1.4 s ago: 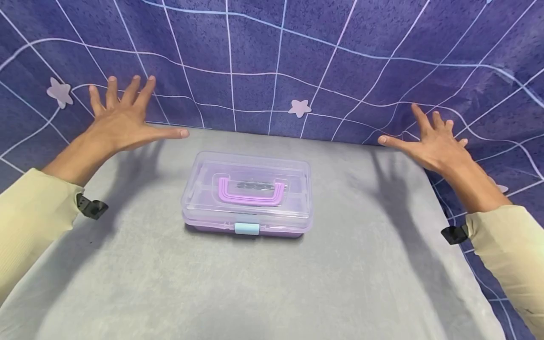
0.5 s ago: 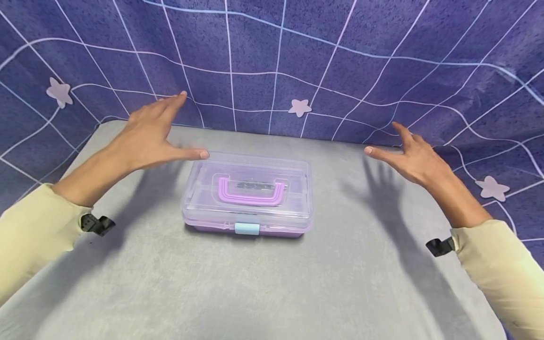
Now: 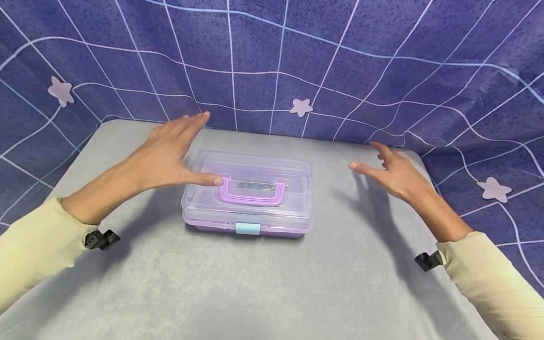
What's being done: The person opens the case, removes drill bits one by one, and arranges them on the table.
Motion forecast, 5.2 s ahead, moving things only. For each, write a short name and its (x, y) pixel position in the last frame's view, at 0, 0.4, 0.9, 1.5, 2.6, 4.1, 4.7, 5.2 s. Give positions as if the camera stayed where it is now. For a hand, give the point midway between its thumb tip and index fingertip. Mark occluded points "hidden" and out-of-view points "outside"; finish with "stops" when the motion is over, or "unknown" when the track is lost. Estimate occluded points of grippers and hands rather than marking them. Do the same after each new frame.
left hand: (209, 146) (217, 161) (221, 171) (225, 175) (231, 181) (232, 183) unknown
right hand: (357, 151) (334, 172) (314, 204) (305, 238) (280, 248) (250, 235) (249, 233) (248, 241)

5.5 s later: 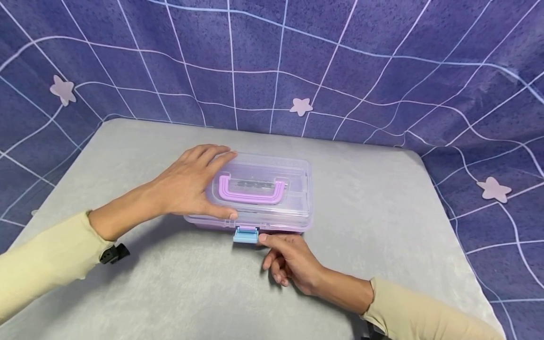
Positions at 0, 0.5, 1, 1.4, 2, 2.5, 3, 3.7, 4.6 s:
left hand: (231, 182) (226, 177) (208, 172) (202, 175) (194, 179) (192, 182) (192, 179) (193, 159) (197, 140)
right hand: (252, 246) (275, 252) (307, 234) (318, 202) (310, 192) (306, 193) (306, 192) (308, 176) (310, 158)

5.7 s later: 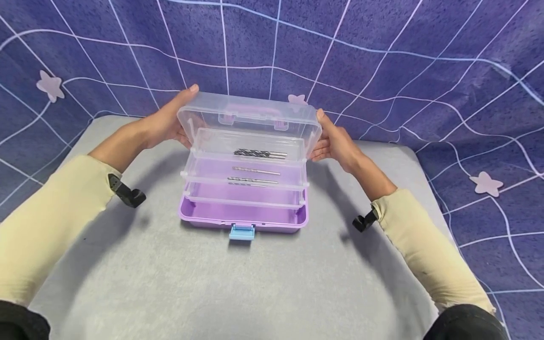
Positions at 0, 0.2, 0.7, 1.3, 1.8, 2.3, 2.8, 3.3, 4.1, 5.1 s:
left hand: (199, 102) (201, 97) (205, 104) (194, 105) (192, 108) (195, 111) (199, 124) (197, 135) (191, 133) (196, 175)
right hand: (306, 128) (306, 126) (304, 126) (306, 121) (304, 129) (300, 130) (295, 135) (292, 141) (302, 141) (300, 115)

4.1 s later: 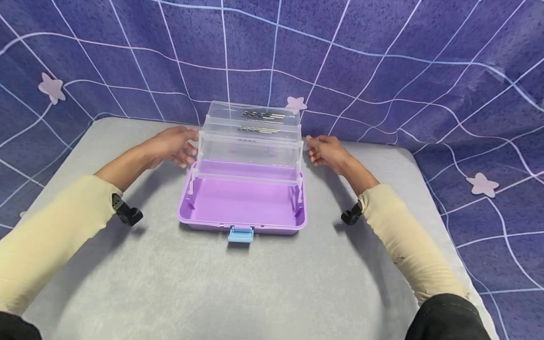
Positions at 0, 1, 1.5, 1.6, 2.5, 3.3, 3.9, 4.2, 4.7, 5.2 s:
left hand: (191, 134) (196, 176) (200, 184) stops
right hand: (301, 142) (299, 117) (285, 114) (282, 115) (276, 116) (278, 117) (277, 117) (276, 120) (279, 118) (281, 115)

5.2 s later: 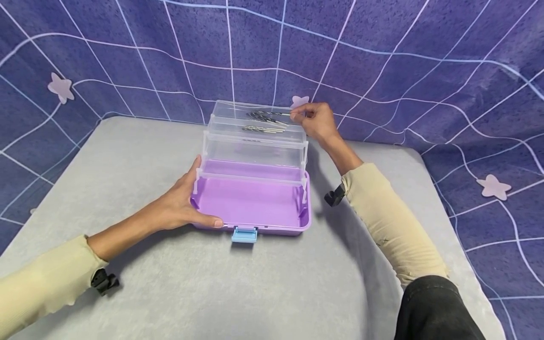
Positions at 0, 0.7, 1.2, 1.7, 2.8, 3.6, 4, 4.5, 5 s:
black and silver drill bit: (275, 113) (280, 111) (301, 107) (320, 112) (349, 141) (349, 149) stops
right hand: (286, 115) (291, 114) (313, 108) (331, 114) (357, 143) (356, 152) stops

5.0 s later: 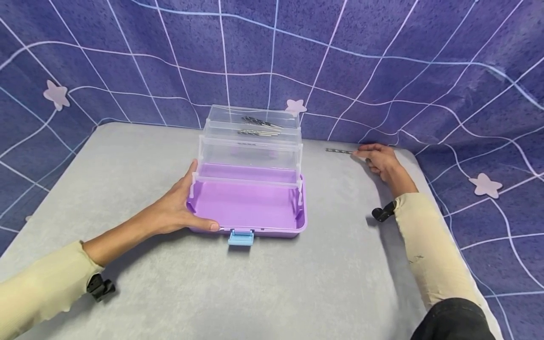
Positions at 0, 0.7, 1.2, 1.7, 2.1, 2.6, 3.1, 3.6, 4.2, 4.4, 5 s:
black and silver drill bit: (264, 123) (264, 123) (264, 123) (264, 123) (264, 123) (264, 123) (265, 121) (268, 122) (273, 115) (277, 113) (294, 115)
right hand: (350, 151) (342, 139) (326, 128) (307, 118) (289, 114) (278, 121) (277, 124) (280, 123) (283, 119) (286, 118) (304, 120)

